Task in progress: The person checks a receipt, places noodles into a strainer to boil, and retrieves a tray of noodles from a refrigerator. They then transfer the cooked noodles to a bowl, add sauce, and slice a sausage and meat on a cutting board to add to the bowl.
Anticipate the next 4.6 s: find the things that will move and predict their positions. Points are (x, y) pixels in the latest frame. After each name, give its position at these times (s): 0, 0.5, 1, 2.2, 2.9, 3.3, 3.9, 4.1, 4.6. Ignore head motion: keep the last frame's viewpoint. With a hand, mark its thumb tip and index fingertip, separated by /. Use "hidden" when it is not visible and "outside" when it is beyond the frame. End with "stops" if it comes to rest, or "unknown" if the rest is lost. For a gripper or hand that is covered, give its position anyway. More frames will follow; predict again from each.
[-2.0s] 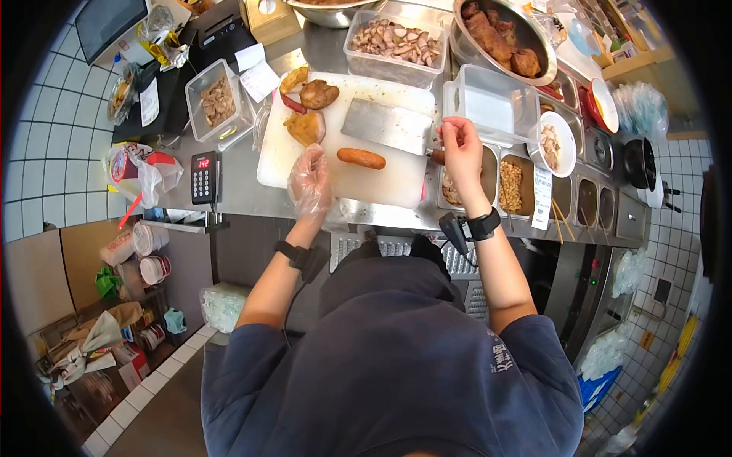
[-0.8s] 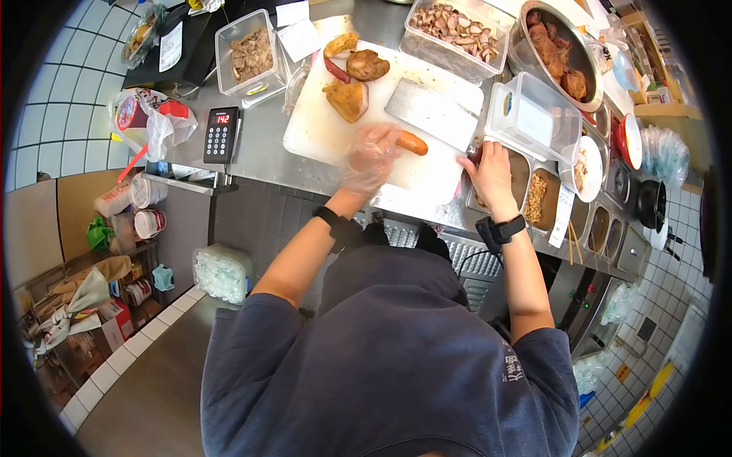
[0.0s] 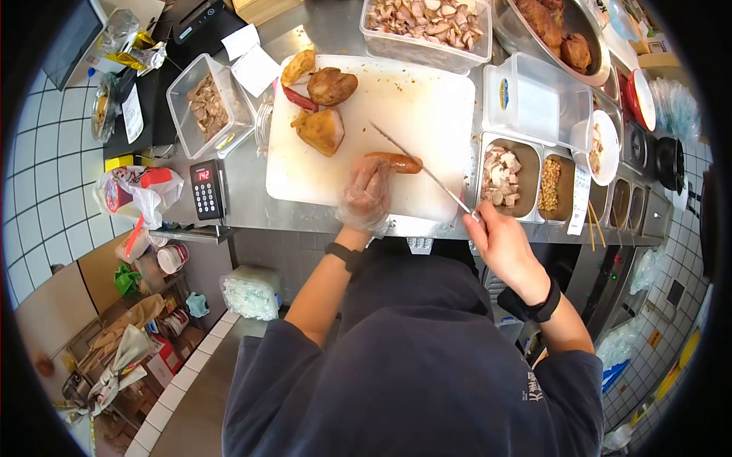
steel cleaver with wooden handle: (427, 171) (410, 167) (394, 157) (411, 141) (394, 145) (389, 152) (392, 156) (405, 170) (405, 168)
right hand: (465, 216)/(480, 220) (454, 205)/(468, 207) (437, 198)/(451, 197) (452, 182)/(461, 191) (443, 193)/(454, 196) (437, 196)/(450, 198) (432, 193)/(445, 193) (450, 204)/(462, 207) (455, 215)/(469, 222)

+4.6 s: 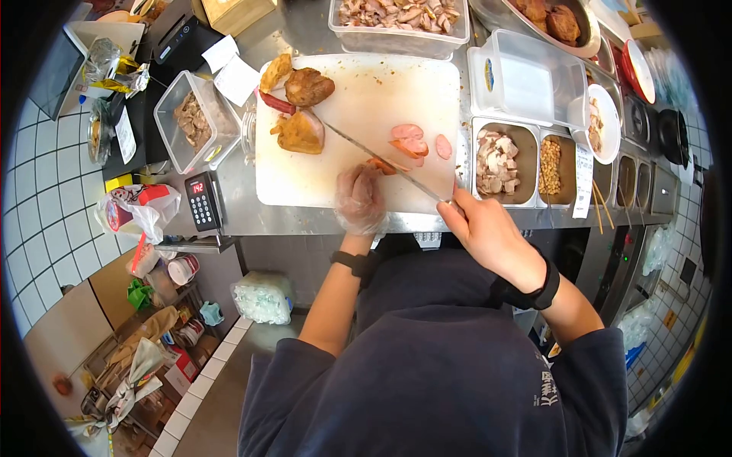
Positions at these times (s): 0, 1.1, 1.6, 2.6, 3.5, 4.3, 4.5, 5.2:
steel cleaver with wooden handle: (388, 163) (366, 139) (368, 150) (381, 155) (379, 163) (366, 162) (369, 159) (378, 141)
orange-brown sausage: (384, 167) (386, 165) (385, 164) (381, 163) (383, 161) (378, 163) (376, 162) (413, 144)
right hand: (442, 208)/(460, 214) (420, 171)/(435, 179) (418, 190)/(434, 194) (433, 198)/(450, 207) (415, 208)/(435, 214) (416, 205)/(436, 215) (417, 204)/(437, 213) (427, 188)/(441, 198)

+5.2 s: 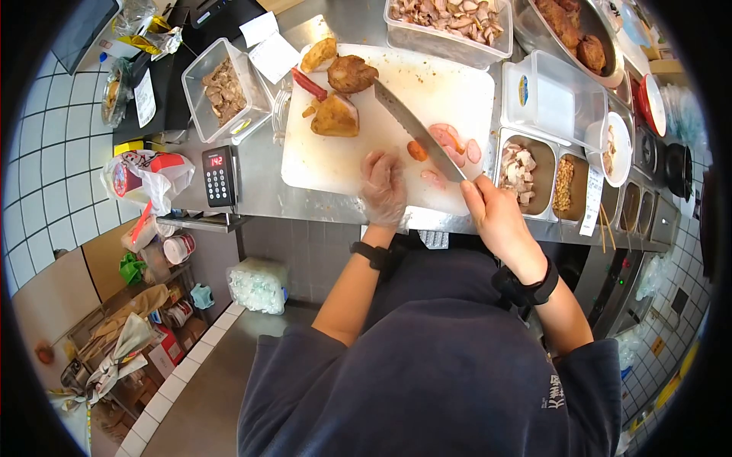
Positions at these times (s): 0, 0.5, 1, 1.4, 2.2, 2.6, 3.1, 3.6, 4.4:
steel cleaver with wooden handle: (422, 135) (405, 125) (408, 130) (435, 158) (486, 156) (504, 170) (649, 185) (628, 181) (413, 164)
orange-brown sausage: (446, 147) (446, 147) (446, 147) (446, 147) (448, 147) (491, 166) (621, 165) (612, 151) (612, 151)
left hand: (400, 162)/(398, 160) (392, 162)/(387, 158) (389, 162)/(385, 159) (412, 183)/(381, 164) (461, 170)/(439, 124) (531, 167)/(525, 138) (638, 155)/(631, 143) (561, 195)/(549, 172) (302, 435)/(299, 425)
right hand: (465, 186)/(474, 197) (446, 172)/(454, 179) (445, 173)/(454, 177) (473, 203)/(492, 204) (511, 196)/(498, 216) (529, 220)/(519, 238) (643, 216)/(629, 222) (627, 235)/(616, 244) (403, 255)/(401, 237)

